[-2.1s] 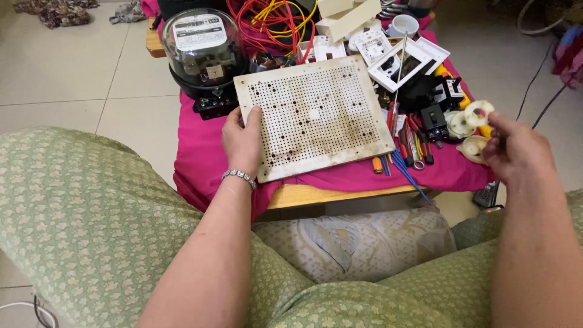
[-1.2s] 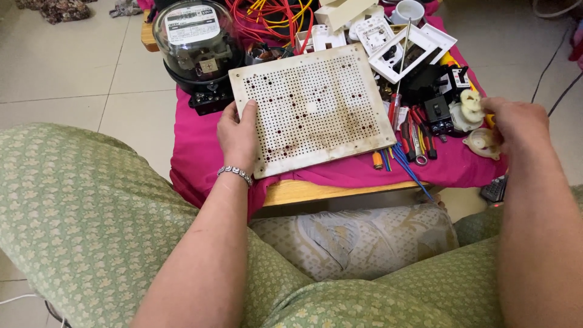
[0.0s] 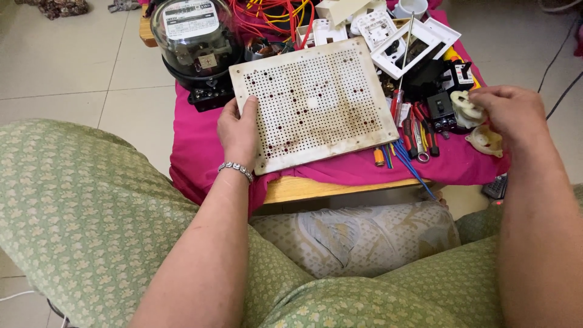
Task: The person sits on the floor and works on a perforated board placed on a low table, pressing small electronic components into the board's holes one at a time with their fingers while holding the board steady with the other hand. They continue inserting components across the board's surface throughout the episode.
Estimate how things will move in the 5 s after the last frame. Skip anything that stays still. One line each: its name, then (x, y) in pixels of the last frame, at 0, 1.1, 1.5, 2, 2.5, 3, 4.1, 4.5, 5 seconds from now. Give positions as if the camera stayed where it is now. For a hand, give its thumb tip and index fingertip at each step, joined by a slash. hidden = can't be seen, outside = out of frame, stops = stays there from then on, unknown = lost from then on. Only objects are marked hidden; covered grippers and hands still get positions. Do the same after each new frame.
cream round plastic disc: (465, 103) (466, 108) (466, 108) (467, 103) (452, 104) stops
small gray scouring scrap: hidden (484, 97) (481, 100) hidden hidden hidden (344, 101) (341, 94) (333, 103)
left hand: (252, 100)/(245, 101) (251, 100)/(245, 100) (252, 101)/(245, 101) (251, 100)/(245, 101) (252, 100)/(244, 99) (246, 97)/(244, 101) (247, 97)/(238, 94) stops
right hand: (477, 99)/(476, 94) (500, 101)/(512, 113) (492, 106)/(498, 120) (488, 96)/(494, 108) (489, 95)/(503, 109) (460, 96)/(462, 83) (351, 105)/(353, 102) (347, 96)/(349, 96) (336, 105)/(338, 104)

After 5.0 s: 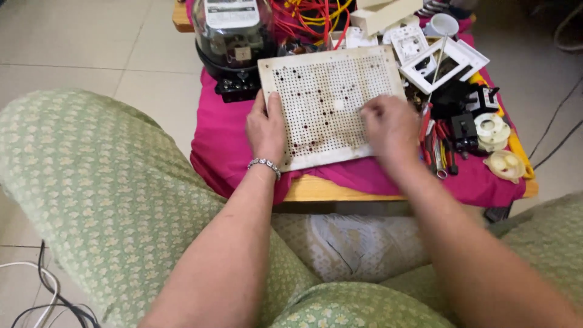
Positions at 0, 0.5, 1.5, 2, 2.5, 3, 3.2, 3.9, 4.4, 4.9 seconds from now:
small gray scouring scrap: (362, 111) (353, 122) (328, 132) (325, 127) (327, 138) (320, 142) (318, 122) (323, 147) (351, 133) (358, 129)
right hand: (364, 113)/(366, 113) (359, 123)/(357, 122) (332, 136)/(333, 131) (332, 131)/(332, 126) (333, 141)/(331, 136) (327, 141)/(325, 139) (325, 122)/(323, 122) (325, 148)/(325, 145) (356, 136)/(355, 134) (360, 133)/(365, 133)

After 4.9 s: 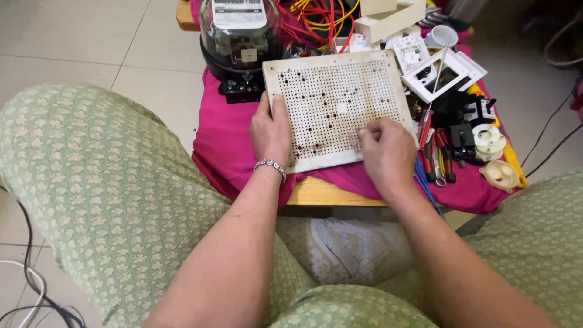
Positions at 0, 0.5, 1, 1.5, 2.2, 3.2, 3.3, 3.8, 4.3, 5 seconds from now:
small gray scouring scrap: (360, 132) (378, 130) (379, 139) (375, 146) (352, 157) (385, 150) (377, 152) (374, 143) stops
right hand: (362, 135)/(366, 136) (381, 134)/(385, 135) (382, 143)/(387, 144) (376, 150)/(380, 150) (354, 161)/(355, 163) (387, 155)/(390, 156) (377, 156)/(380, 157) (378, 144)/(381, 133) (371, 153)/(378, 147) (370, 150)/(370, 148)

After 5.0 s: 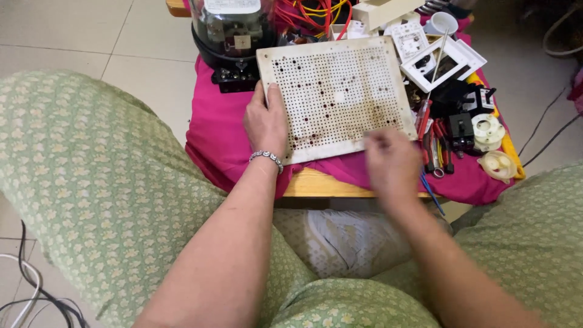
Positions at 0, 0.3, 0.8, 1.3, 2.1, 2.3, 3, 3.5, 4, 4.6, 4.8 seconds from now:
small gray scouring scrap: (367, 136) (344, 141) (362, 134) (363, 138) (341, 144) (302, 147) (343, 144) (341, 148) (328, 155) (334, 152) (310, 159)
right hand: (366, 145)/(366, 143) (341, 149)/(344, 148) (372, 136)/(369, 127) (365, 142)/(366, 137) (343, 147)/(347, 146) (304, 152)/(307, 150) (345, 149)/(350, 149) (344, 150)/(348, 150) (330, 159)/(336, 158) (336, 156)/(341, 158) (314, 160)/(315, 161)

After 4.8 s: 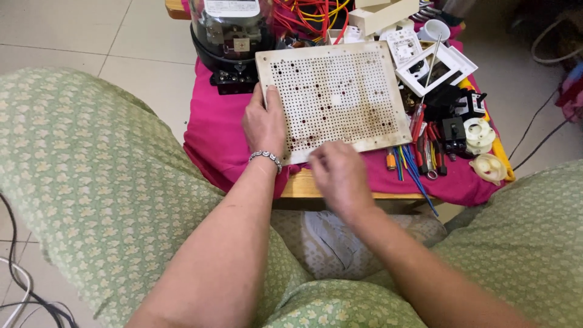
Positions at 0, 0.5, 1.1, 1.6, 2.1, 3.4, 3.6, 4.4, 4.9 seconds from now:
small gray scouring scrap: (310, 159) (302, 154) (290, 155) (289, 147) hidden hidden hidden hidden (292, 154)
left hand: (275, 85)/(263, 84) (267, 95)/(273, 89) (267, 98)/(279, 104) (264, 95)/(275, 102) stops
right hand: (313, 160)/(314, 160) (305, 157)/(309, 156) (294, 158)/(297, 155) (291, 146)/(295, 149) (286, 148)/(289, 145) (283, 153)/(284, 155) (284, 153)/(287, 152) (283, 161)/(283, 160) (299, 154)/(303, 152)

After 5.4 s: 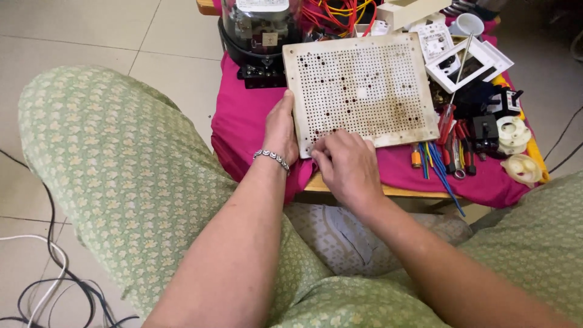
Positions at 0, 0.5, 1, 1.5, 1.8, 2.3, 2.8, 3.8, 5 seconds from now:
small gray scouring scrap: (312, 150) (316, 157) (319, 143) (322, 139) (325, 130) (328, 137) (321, 133) (366, 109) (330, 124)
right hand: (314, 155)/(319, 151) (319, 158)/(323, 155) (321, 146)/(325, 143) (326, 139)/(331, 137) (327, 129)/(333, 130) (329, 140)/(336, 138) (325, 135)/(329, 133) (371, 111)/(379, 114) (334, 125)/(339, 126)

